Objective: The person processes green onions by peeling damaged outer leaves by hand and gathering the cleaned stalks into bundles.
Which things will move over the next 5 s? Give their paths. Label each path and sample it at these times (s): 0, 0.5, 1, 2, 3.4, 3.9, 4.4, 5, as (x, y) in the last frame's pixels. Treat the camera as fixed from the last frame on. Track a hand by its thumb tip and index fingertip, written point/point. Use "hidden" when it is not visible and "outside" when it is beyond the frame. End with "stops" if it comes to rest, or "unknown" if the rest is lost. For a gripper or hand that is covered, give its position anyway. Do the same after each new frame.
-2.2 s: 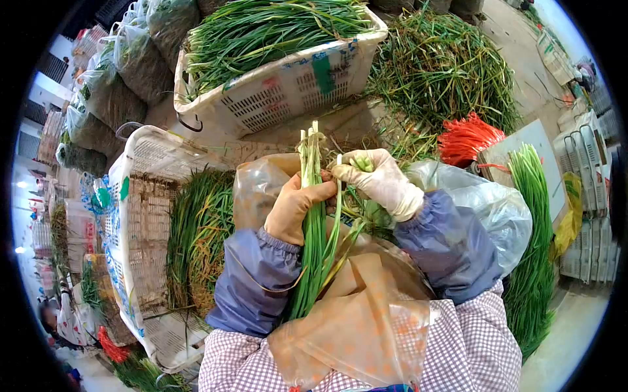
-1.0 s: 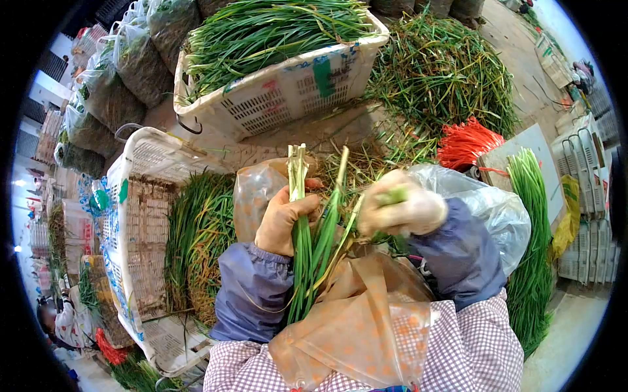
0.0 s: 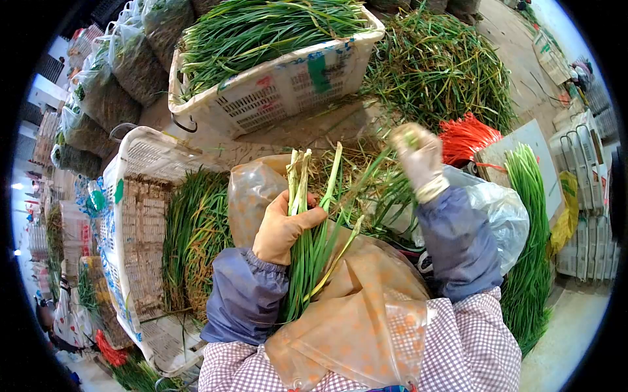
bunch of unpeeled green onions: (307, 238) (307, 236) (316, 237) (308, 237) (304, 235) (295, 236) (313, 233) (273, 234)
bundle of peeled green onions: (400, 181) (364, 214) (371, 215) (422, 183) (400, 188) (390, 180) (360, 208) (372, 211)
left hand: (324, 212)/(313, 199) (321, 207)/(309, 196) (334, 209)/(335, 200) (325, 212)/(315, 205) (309, 205)/(309, 199) (296, 194)/(302, 188) (322, 205)/(317, 184) (258, 173)/(254, 166)
right hand: (393, 141)/(394, 136) (330, 201)/(333, 204) (344, 202)/(332, 191) (416, 132)/(417, 120) (393, 121)/(393, 139) (429, 100)/(423, 108) (328, 186)/(328, 188) (367, 182)/(359, 183)

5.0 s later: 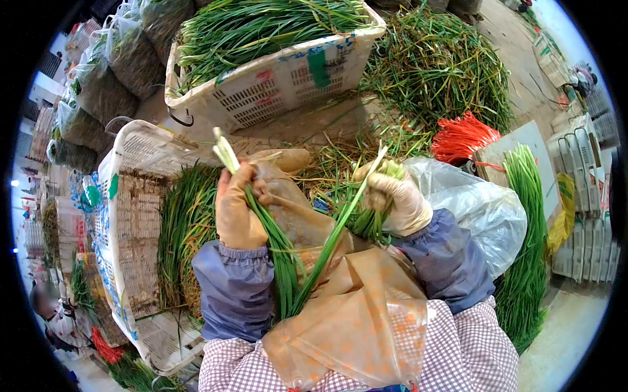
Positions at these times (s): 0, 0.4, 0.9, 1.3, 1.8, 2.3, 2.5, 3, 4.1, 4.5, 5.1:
bunch of unpeeled green onions: (272, 230) (320, 232) (324, 229) (317, 230) (314, 232) (311, 235) (319, 235) (319, 237) (308, 234) (312, 234) (306, 233)
bundle of peeled green onions: (373, 208) (372, 201) (378, 192) (365, 207) (368, 208) (422, 186) (378, 200) (381, 198) (383, 199) (398, 191) (397, 192)
left hand: (257, 168)/(252, 160) (335, 208)/(330, 196) (335, 206)/(328, 198) (329, 202)/(323, 194) (326, 202)/(317, 191) (327, 209)/(315, 199) (335, 212)/(322, 201) (335, 214)/(325, 202) (336, 202)/(326, 188) (336, 207)/(324, 197) (314, 193)/(314, 185)
right hand: (368, 178)/(359, 179) (352, 171)/(353, 180) (361, 141)/(347, 144) (334, 186)/(339, 191) (336, 190)/(337, 193) (406, 135)/(410, 129) (351, 163)/(354, 170) (359, 153)/(352, 158) (375, 153)/(372, 160) (401, 136)/(400, 132) (385, 139)/(384, 129)

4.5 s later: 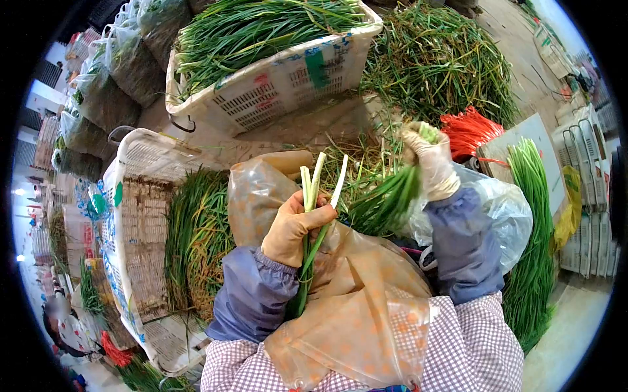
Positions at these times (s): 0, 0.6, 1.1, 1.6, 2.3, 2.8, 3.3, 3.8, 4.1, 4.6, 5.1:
bunch of unpeeled green onions: (310, 237) (305, 236) (304, 242) (314, 237) (298, 236) (323, 233) (311, 232) (306, 236) (314, 236) (306, 237) (332, 232)
bundle of peeled green onions: (397, 191) (397, 192) (377, 205) (369, 212) (425, 185) (382, 200) (405, 193) (394, 196) (392, 201) (409, 197) (384, 199)
left hand: (334, 210)/(321, 200) (311, 197)/(312, 188) (316, 195)/(315, 188) (334, 202)/(319, 190) (309, 206)/(306, 191) (336, 205)/(331, 191) (312, 192)/(313, 186) (308, 190)/(308, 182) (320, 197)/(317, 184) (311, 188)/(312, 175) (351, 194)/(346, 181)
right hand: (399, 135)/(398, 131) (383, 139)/(382, 128) (361, 167)/(350, 171) (339, 193)/(338, 194) (444, 117)/(444, 127) (363, 151)/(350, 152) (389, 140)/(382, 134) (398, 132)/(400, 133) (363, 160)/(360, 156) (400, 133)/(404, 138) (376, 145)/(374, 151)

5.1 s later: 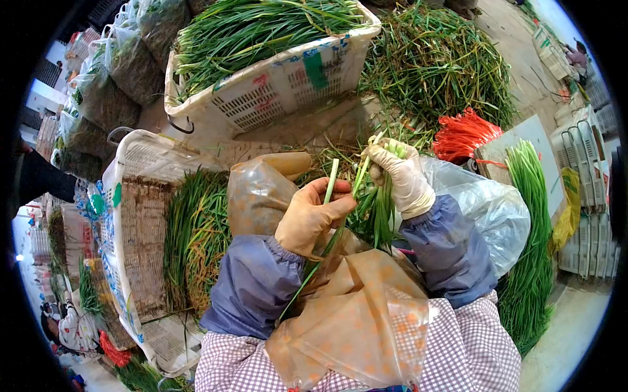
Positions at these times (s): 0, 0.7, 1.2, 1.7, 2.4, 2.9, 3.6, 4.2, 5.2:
bundle of peeled green onions: (381, 201) (381, 204) (437, 168) (453, 149) (389, 185) (380, 172) (377, 167) (392, 179) (341, 165)
left hand: (348, 196)/(343, 183) (333, 193)/(327, 185) (342, 242)/(338, 233) (338, 135)/(330, 102) (415, 198)/(416, 188) (402, 173)/(405, 166) (383, 160)/(376, 143) (408, 177)/(409, 169) (244, 105)/(248, 97)
right hand: (373, 148)/(371, 153) (354, 164)/(350, 161) (481, 93)/(480, 98) (500, 97)/(497, 95) (512, 77)/(502, 65) (399, 139)/(370, 146) (378, 136)/(388, 134) (411, 131)/(396, 128) (505, 145)/(501, 137)

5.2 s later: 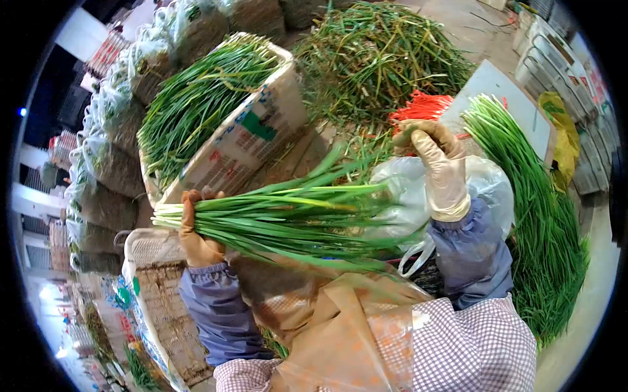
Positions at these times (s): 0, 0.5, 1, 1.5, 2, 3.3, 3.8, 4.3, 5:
bundle of peeled green onions: (280, 218) (245, 258) (253, 272) (257, 274) (253, 277) (242, 280) (235, 282) (226, 285) (223, 287)
left hand: (186, 203)/(186, 196) (192, 243)/(189, 235) (223, 260)/(220, 237) (232, 259)/(238, 244) (184, 282)/(184, 276) (197, 292)/(180, 278) (199, 294)/(182, 278) (200, 296)/(182, 276) (193, 278)/(193, 270)
right hand: (415, 133)/(407, 127) (286, 245)/(285, 234) (253, 175)/(242, 196) (229, 194)/(218, 208) (352, 142)/(354, 125) (285, 275)/(285, 267) (274, 278)/(274, 273) (260, 279)/(259, 274) (190, 180)/(158, 196)

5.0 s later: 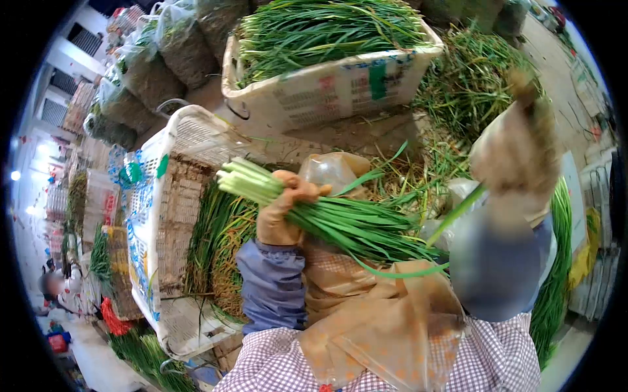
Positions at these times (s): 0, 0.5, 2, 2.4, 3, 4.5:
bundle of peeled green onions: (329, 218) (335, 236) (313, 226) (307, 232) (310, 242) (288, 234)
left hand: (294, 189)/(292, 179) (242, 214)/(249, 210) (261, 220)/(254, 212) (253, 220)/(256, 204) (270, 240)/(275, 233) (267, 235)/(260, 179)
right hand: (552, 116)/(512, 87) (464, 192)/(461, 186) (413, 249)/(408, 239) (417, 227)/(402, 230) (376, 272)/(381, 266) (302, 210)/(296, 205)

